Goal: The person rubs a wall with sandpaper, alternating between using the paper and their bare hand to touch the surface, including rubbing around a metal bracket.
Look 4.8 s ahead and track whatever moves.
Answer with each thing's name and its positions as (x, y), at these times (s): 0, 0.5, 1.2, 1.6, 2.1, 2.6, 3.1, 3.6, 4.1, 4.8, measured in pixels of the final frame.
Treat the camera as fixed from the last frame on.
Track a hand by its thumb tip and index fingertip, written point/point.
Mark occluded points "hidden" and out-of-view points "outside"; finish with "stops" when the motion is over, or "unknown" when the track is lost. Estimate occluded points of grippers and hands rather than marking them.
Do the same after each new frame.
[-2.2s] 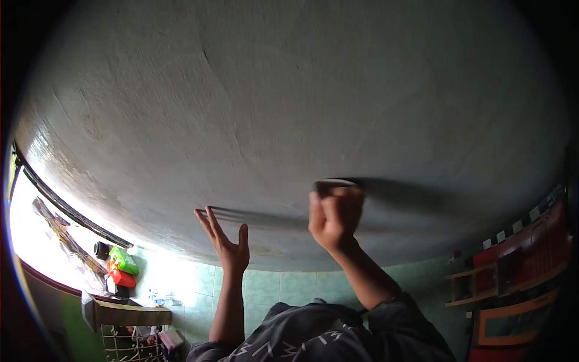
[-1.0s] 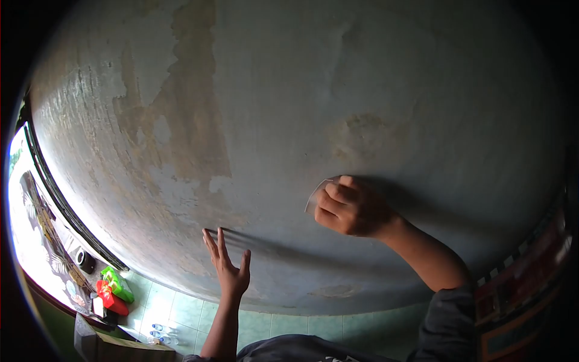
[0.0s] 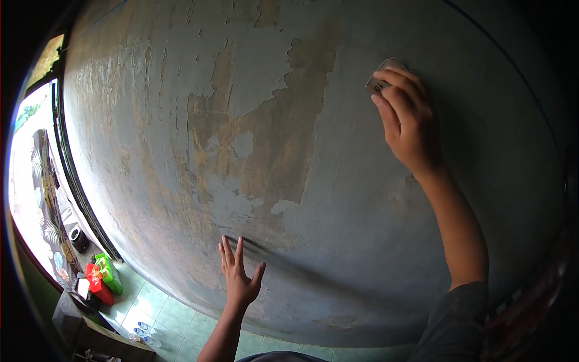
piece of sandpaper: (382, 78) (363, 96) (358, 120) (347, 188) (375, 146) (389, 106) (381, 81) (336, 123) (328, 150) (322, 167)
right hand: (366, 114)/(368, 113) (358, 129)/(361, 126) (360, 151)/(362, 149) (356, 199)/(358, 193) (378, 167)/(382, 166) (382, 140)/(386, 139) (368, 116)/(374, 117) (341, 143)/(345, 139) (338, 162)/(345, 160) (340, 157)/(343, 154)

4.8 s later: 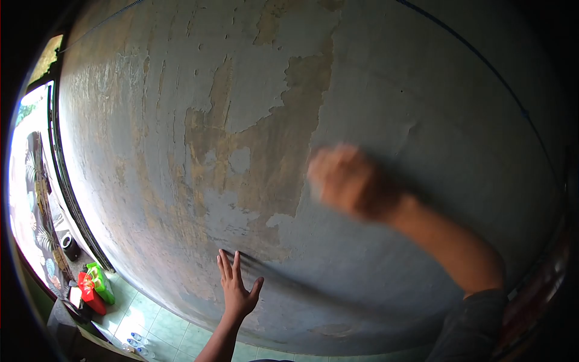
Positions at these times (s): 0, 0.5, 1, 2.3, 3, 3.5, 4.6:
piece of sandpaper: (316, 177) (311, 221) (332, 193) (343, 163) (409, 102) (369, 125) (380, 61)
right hand: (333, 168)/(336, 164) (327, 197)/(330, 192) (350, 188)/(346, 181) (352, 171)/(365, 178) (409, 110)/(415, 124) (361, 152)/(373, 158) (372, 97)/(369, 94)

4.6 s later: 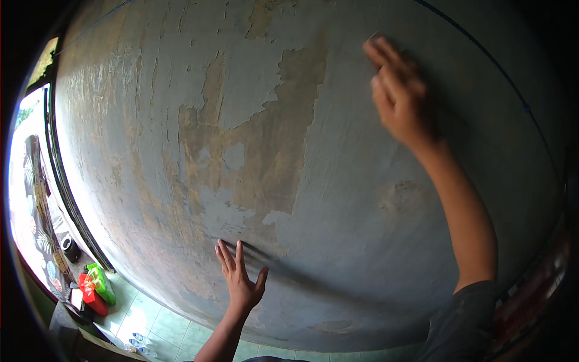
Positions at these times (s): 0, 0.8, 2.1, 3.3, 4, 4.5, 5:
piece of sandpaper: (376, 52) (388, 60) (304, 222) (306, 218) (373, 98) (322, 150) (311, 146)
left hand: (264, 270)/(239, 242) (264, 275)/(242, 247) (264, 276)/(242, 248) (265, 277)/(245, 251) (266, 277)/(245, 252) (265, 280)/(245, 252) (264, 282)/(246, 254)
right hand: (369, 88)/(366, 86) (373, 110)/(367, 82) (324, 220)/(333, 221) (307, 243)/(301, 236) (352, 158)/(337, 145) (342, 149)/(325, 139) (332, 148)/(311, 147)

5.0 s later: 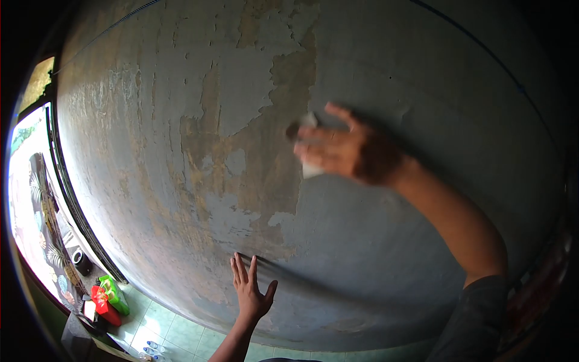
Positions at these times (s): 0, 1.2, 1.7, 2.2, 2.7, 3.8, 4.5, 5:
piece of sandpaper: (308, 145) (336, 215) (332, 193) (377, 121) hidden (266, 142) (191, 56) (178, 66)
left hand: (274, 283)/(254, 256) (330, 247)/(331, 217) (337, 208)/(335, 177) (378, 132)/(386, 100) (381, 130)/(396, 103) (254, 139)/(279, 113) (211, 71)/(210, 36) (194, 78)/(195, 48)
right hand: (330, 145)/(308, 145) (359, 229)/(355, 222) (448, 252)/(457, 241) (444, 264)/(457, 253) (440, 266)/(452, 255) (374, 270)/(403, 261) (323, 258)/(361, 253) (323, 259)/(361, 253)

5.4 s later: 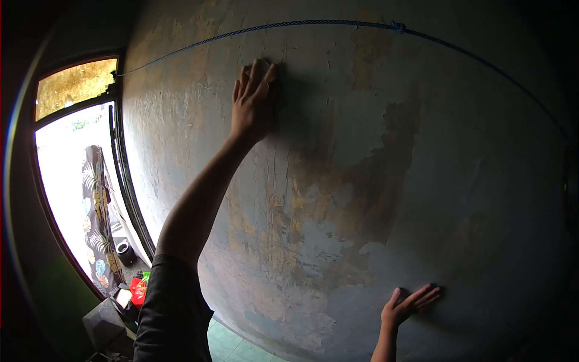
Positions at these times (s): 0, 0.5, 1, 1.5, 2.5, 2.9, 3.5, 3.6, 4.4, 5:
piece of sandpaper: (300, 108) (305, 121) (316, 164) (313, 149) (290, 108) (280, 92) (324, 147) (308, 121) (294, 99) (288, 107)
left hand: (277, 94)/(281, 67) (307, 133)/(317, 107) (312, 152)/(333, 136) (310, 154)/(330, 136) (301, 123)/(308, 94) (281, 109)/(288, 80) (322, 148)/(338, 125) (314, 135)/(324, 110) (284, 106)/(290, 76) (283, 114)/(294, 83)

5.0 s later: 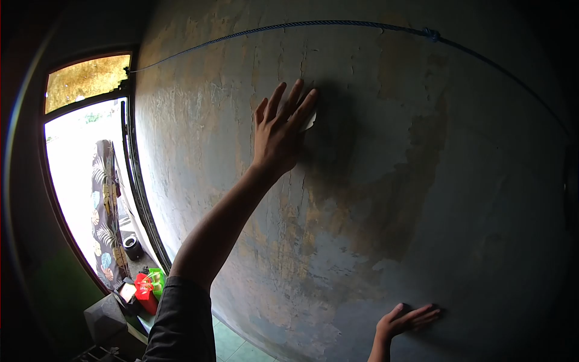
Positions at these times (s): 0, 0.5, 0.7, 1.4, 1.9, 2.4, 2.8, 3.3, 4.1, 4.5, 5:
piece of sandpaper: (308, 116) (298, 94) (302, 95) (293, 93) (331, 112) (286, 78) (302, 86) (341, 88) (290, 81) (358, 114) (329, 117)
left hand: (302, 123)/(315, 90) (291, 109)/(299, 76) (294, 112)/(304, 76) (295, 111)/(310, 82) (317, 130)/(330, 104) (303, 109)/(306, 80) (306, 114)/(313, 91) (332, 110)/(332, 95) (309, 99)/(312, 61) (355, 121)/(354, 83) (338, 130)/(330, 95)

